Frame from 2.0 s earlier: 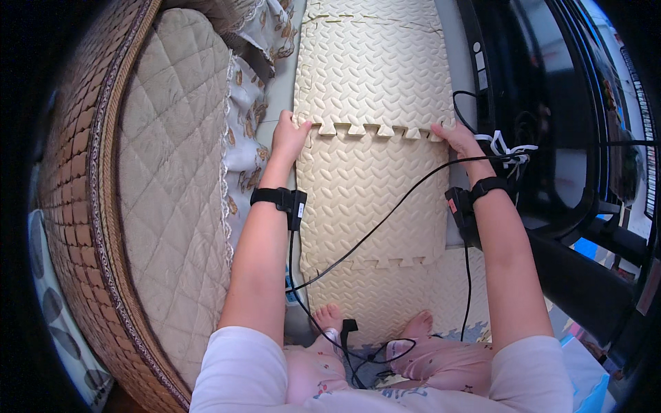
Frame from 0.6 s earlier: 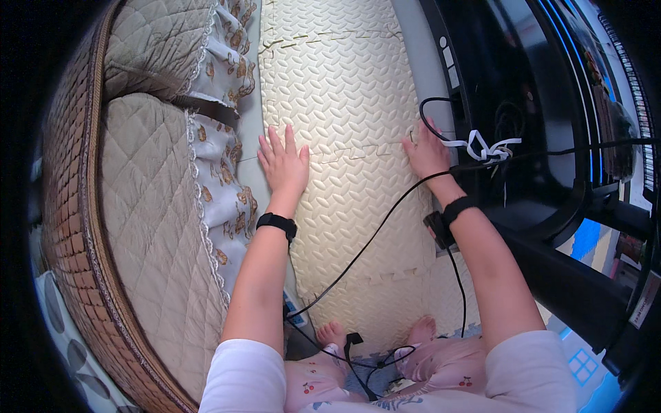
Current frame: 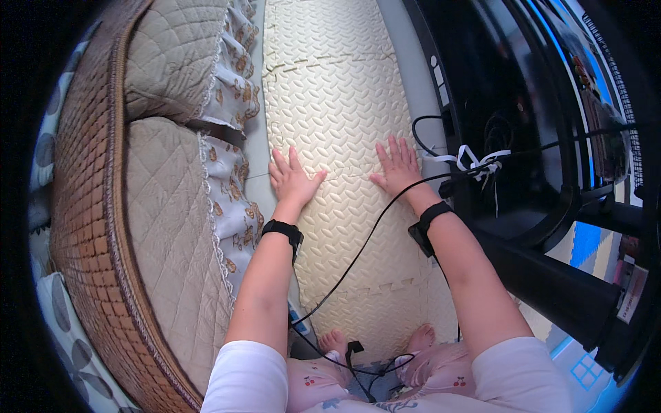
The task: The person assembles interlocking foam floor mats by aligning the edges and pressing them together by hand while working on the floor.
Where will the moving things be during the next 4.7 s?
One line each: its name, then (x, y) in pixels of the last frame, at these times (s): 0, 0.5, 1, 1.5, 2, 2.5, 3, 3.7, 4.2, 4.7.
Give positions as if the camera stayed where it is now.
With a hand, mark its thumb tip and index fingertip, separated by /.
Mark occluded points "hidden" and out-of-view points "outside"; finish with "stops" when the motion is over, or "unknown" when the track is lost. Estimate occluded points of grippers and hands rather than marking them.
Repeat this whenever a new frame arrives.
L-shaped cream foam mat section: hidden (526, 344) (526, 344) (526, 344) (526, 344) (526, 344) (489, 380) (560, 387) (572, 411) (626, 299)
left hand: (323, 177)/(290, 149) (315, 194)/(295, 168) (345, 222)/(335, 191) outside outside (510, 392)/(511, 382) (505, 363)/(507, 357) outside/(555, 410) outside unknown
right hand: (376, 179)/(382, 146) (395, 200)/(395, 174) (430, 301)/(423, 286) (507, 389)/(504, 379) (500, 401)/(499, 392) outside/(454, 411) outside/(407, 406) outside unknown

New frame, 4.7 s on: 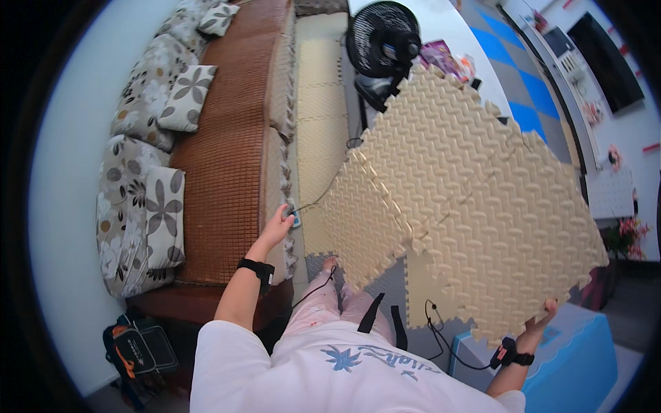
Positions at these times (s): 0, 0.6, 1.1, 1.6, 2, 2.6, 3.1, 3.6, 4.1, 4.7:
L-shaped cream foam mat section: (449, 191) (322, 37) outside outside outside outside outside outside (329, 12) (334, 32)
left hand: (292, 217)/(285, 204) (205, 162)/(211, 163) (194, 86)/(196, 87) outside outside outside outside (294, 2)/(300, 5) (307, 14)/(305, 16) (311, 44)/(310, 44)
right hand: (538, 302)/(552, 291) (401, 31)/(393, 30) outside outside outside outside outside outside (343, 6)/(346, 7) (344, 42)/(348, 43)

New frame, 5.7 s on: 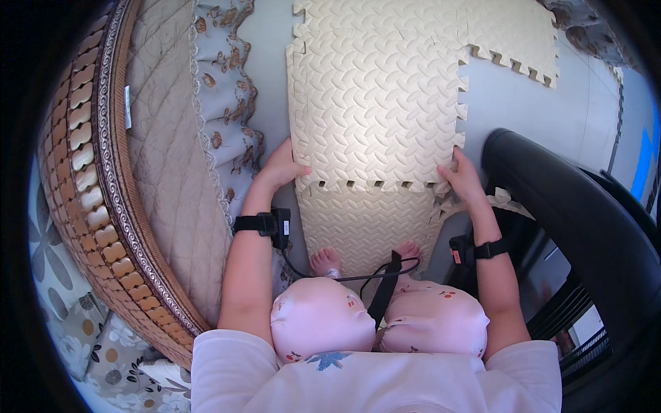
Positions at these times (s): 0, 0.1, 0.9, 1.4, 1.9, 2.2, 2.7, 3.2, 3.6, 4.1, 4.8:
narrow toothed foam edge strip: (494, 198) (494, 198) (494, 198) (494, 198) (494, 198) (494, 198) (494, 198) (473, 226) (489, 121) (480, 138) (472, 128)
left hand: (309, 170)/(307, 138) (306, 170)/(303, 138) (370, 182)/(379, 136) (370, 179)/(384, 150) (338, 184)/(363, 154) (319, 167)/(331, 126) (319, 162)/(344, 113) (318, 153)/(344, 111) (422, 139)/(434, 108) (434, 155)/(452, 130) (416, 155)/(437, 133)
right hand: (434, 164)/(441, 144) (434, 168)/(446, 147) (431, 173)/(442, 160) (435, 178)/(449, 161) (400, 174)/(401, 167) (428, 164)/(429, 161) (487, 209)/(494, 208) (459, 215)/(466, 201) (486, 115)/(488, 104) (443, 196)/(447, 177) (444, 189)/(452, 174)

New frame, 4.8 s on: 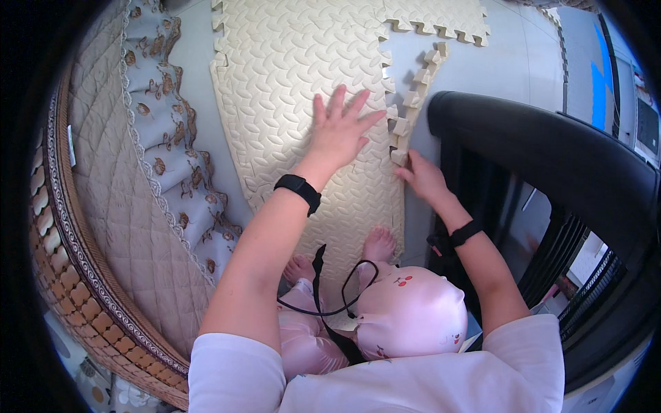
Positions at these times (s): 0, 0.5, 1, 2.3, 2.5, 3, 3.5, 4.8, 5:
narrow toothed foam edge strip: (415, 98) (414, 85) (410, 90) (403, 82) (397, 85) (401, 80) (397, 87) stops
right hand: (401, 166)/(406, 150) (393, 149)/(413, 115) (404, 111)/(404, 97) (401, 69)/(407, 61) (393, 65)/(399, 61) (393, 54)/(404, 36) (380, 46)/(389, 24) (341, 46)/(349, 17) (347, 50)/(354, 20)

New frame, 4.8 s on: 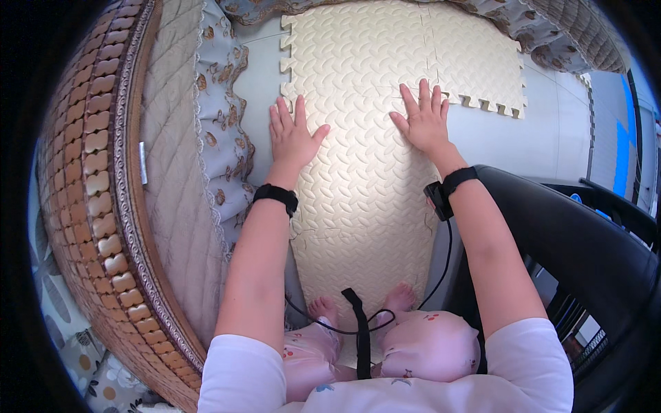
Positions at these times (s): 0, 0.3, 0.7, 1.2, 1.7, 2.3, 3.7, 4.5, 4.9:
two-tile cream foam mat section: hidden hidden hidden outside outside outside (538, 125) (556, 136) (536, 136)
left hand: (321, 126)/(299, 96) (316, 135)/(308, 108) (334, 150)/(330, 131) unknown
right hand: (394, 113)/(403, 85) (398, 117)/(407, 88) (404, 165)/(409, 153) (541, 287)/(524, 249) unknown

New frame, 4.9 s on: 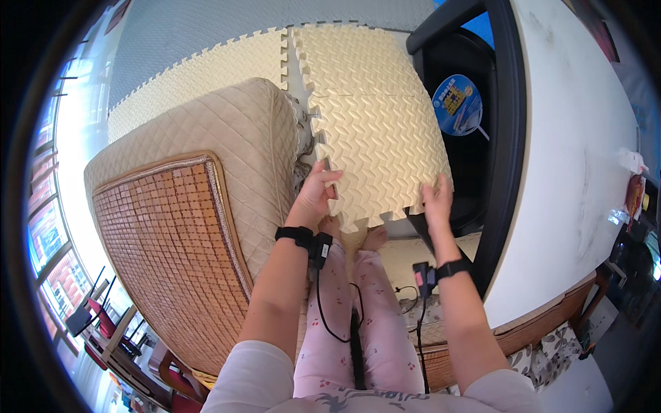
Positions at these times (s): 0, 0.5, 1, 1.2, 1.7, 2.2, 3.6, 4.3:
two-tile cream foam mat section: (370, 103) (350, 97) (336, 104) (332, 103) (331, 98) (332, 96) (334, 95) (337, 85)
left hand: (337, 169)/(334, 154) (309, 143)/(292, 132) (313, 144)/(290, 134) (316, 147)/(296, 132) (319, 145)/(299, 127) (314, 146)/(294, 126) (334, 181)/(329, 147) (322, 148)/(303, 130)
right hand: (430, 180)/(443, 171) (391, 158)/(391, 159) (369, 166)/(371, 160) (366, 170)/(367, 161) (372, 165)/(373, 160) (375, 166)/(379, 163) (367, 175)/(370, 158) (375, 146)/(386, 128)

